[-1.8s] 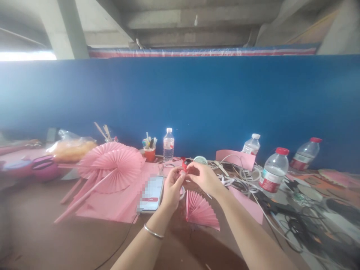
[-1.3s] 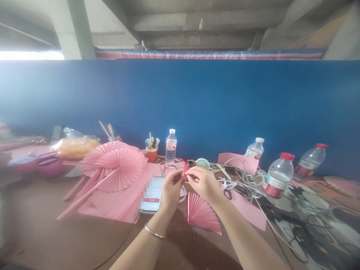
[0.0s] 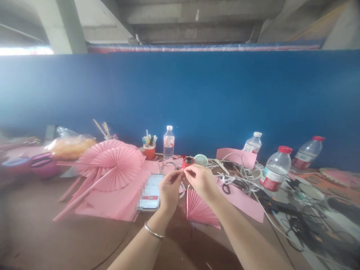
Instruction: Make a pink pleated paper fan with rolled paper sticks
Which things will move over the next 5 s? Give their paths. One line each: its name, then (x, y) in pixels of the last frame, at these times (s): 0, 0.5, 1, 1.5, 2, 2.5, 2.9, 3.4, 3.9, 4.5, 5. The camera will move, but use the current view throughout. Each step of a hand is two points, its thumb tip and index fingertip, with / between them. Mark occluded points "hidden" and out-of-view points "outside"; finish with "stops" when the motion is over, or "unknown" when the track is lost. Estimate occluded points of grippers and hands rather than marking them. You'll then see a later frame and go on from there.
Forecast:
pink pleated paper piece: (183, 172) (183, 171) (181, 171) (180, 172) (182, 171) (182, 171) (182, 172) (183, 172) (182, 172) (183, 173) (175, 169)
left hand: (182, 175)/(181, 173) (182, 174)/(181, 171) (182, 173)/(182, 171) (181, 173)/(182, 173) (182, 173)/(183, 172) (182, 175)/(184, 175) (182, 175)/(184, 175) (182, 175)/(184, 174) (182, 175)/(183, 175) (183, 175)/(185, 176) (173, 170)/(173, 173)
right hand: (187, 171)/(184, 174) (187, 171)/(184, 174) (185, 171)/(181, 170) (185, 173)/(180, 170) (187, 171)/(182, 170) (186, 172)/(184, 173) (187, 172)/(184, 173) (188, 172)/(186, 175) (186, 174)/(185, 177) (187, 172)/(186, 176) (199, 163)/(199, 164)

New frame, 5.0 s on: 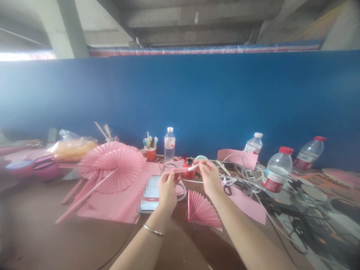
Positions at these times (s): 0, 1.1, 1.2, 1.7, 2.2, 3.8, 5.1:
pink pleated paper piece: (177, 171) (186, 172) (184, 178) (186, 182) (185, 183) (176, 179) (179, 184)
pink pleated paper piece: (201, 210) (201, 210) (201, 210) (201, 210) (201, 210) (193, 186) (197, 177)
left hand: (174, 172)/(174, 175) (175, 176)/(176, 177) (175, 175)/(177, 175) (188, 179)/(186, 177) (187, 178)/(184, 176) (175, 173)/(172, 169) (184, 177)/(181, 177)
right hand: (201, 165)/(200, 165) (194, 165)/(190, 164) (190, 169)/(187, 167) (188, 178)/(186, 169) (192, 173)/(186, 168) (191, 192)/(194, 191) (195, 165)/(191, 172)

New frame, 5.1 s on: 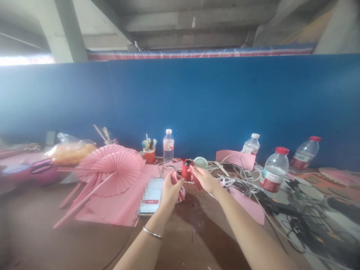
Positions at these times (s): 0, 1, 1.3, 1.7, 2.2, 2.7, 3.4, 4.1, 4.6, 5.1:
pink pleated paper piece: (178, 186) (176, 184) (176, 183) (179, 185) (181, 187) (184, 190) (186, 192) (181, 191) (181, 191) (180, 186)
pink pleated paper piece: (196, 178) (217, 175) (218, 173) (213, 185) (209, 165) (203, 173) (204, 174) (198, 183) (196, 186) (196, 174)
right hand: (194, 167)/(190, 174) (213, 179)/(219, 181) (217, 178)/(218, 177) (218, 194)/(212, 181) (209, 170)/(209, 166) (204, 179)/(199, 182) (202, 178)/(202, 184) (190, 178)/(189, 176) (188, 173)/(183, 174) (194, 173)/(192, 170)

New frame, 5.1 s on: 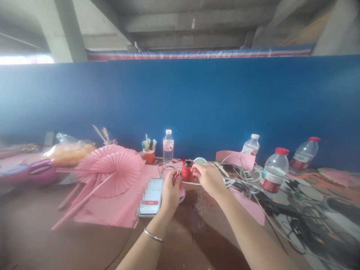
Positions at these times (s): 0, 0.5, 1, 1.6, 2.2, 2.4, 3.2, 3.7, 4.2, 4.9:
pink pleated paper piece: (196, 175) (192, 174) (187, 176) (187, 179) (195, 190) (194, 189) (194, 191) (193, 191) (192, 191) (186, 186)
right hand: (194, 174)/(192, 171) (191, 175)/(186, 172) (187, 176)/(183, 175) (186, 176)/(182, 175) (189, 175)/(185, 172) (189, 174)/(185, 172) (187, 175)/(185, 174) (186, 177)/(184, 174) (184, 176)/(182, 174) (185, 175)/(180, 171)

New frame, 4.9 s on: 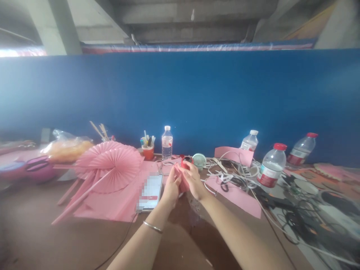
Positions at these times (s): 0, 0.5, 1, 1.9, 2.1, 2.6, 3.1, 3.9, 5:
pink pleated paper piece: (181, 180) (185, 177) (192, 179) (194, 183) (194, 178) (198, 175) (199, 176) (193, 195) (198, 183)
pink pleated paper piece: (184, 181) (187, 176) (195, 178) (197, 183) (197, 179) (202, 175) (202, 176) (198, 197) (201, 204)
left hand: (183, 174)/(179, 164) (187, 178)/(185, 175) (189, 192)/(191, 186) (192, 185)/(194, 183) (192, 182)/(193, 186) (194, 185)/(192, 187) (193, 185)/(193, 188) (189, 187)/(189, 179) (181, 178)/(184, 179)
right hand: (183, 171)/(178, 167) (187, 167)/(183, 173) (205, 162)/(196, 174) (213, 161)/(206, 175) (214, 160)/(204, 171) (209, 163)/(199, 179) (209, 162)/(202, 175) (202, 176)/(199, 179) (209, 180)/(206, 179)

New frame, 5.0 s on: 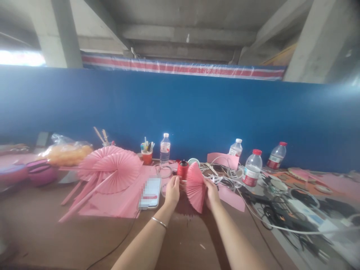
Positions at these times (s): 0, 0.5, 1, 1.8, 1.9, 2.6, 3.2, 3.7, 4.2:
pink pleated paper piece: (195, 178) (190, 195) (194, 189) (196, 194) (196, 194) (196, 194) (196, 194) (195, 189) (194, 186)
pink pleated paper piece: (196, 200) (202, 209) (204, 210) (204, 210) (204, 210) (204, 210) (204, 210) (204, 210) (201, 207)
pink rectangular paper sheet: (231, 197) (231, 197) (231, 197) (231, 197) (231, 197) (211, 170) (186, 194) (185, 198) (180, 185)
left hand: (179, 178)/(182, 179) (168, 166)/(169, 166) (198, 202)/(200, 196) (148, 201)/(146, 190) (148, 201)/(146, 191) (160, 202)/(163, 196) (183, 182)/(184, 185) (183, 188)/(183, 187) (175, 180)/(176, 182)
right hand: (203, 180)/(201, 179) (200, 188)/(197, 186) (225, 186)/(224, 182) (213, 183)/(213, 179) (212, 186)/(212, 185) (213, 173)/(210, 174) (216, 176)/(213, 177) (194, 183)/(192, 182) (197, 198)/(195, 196)

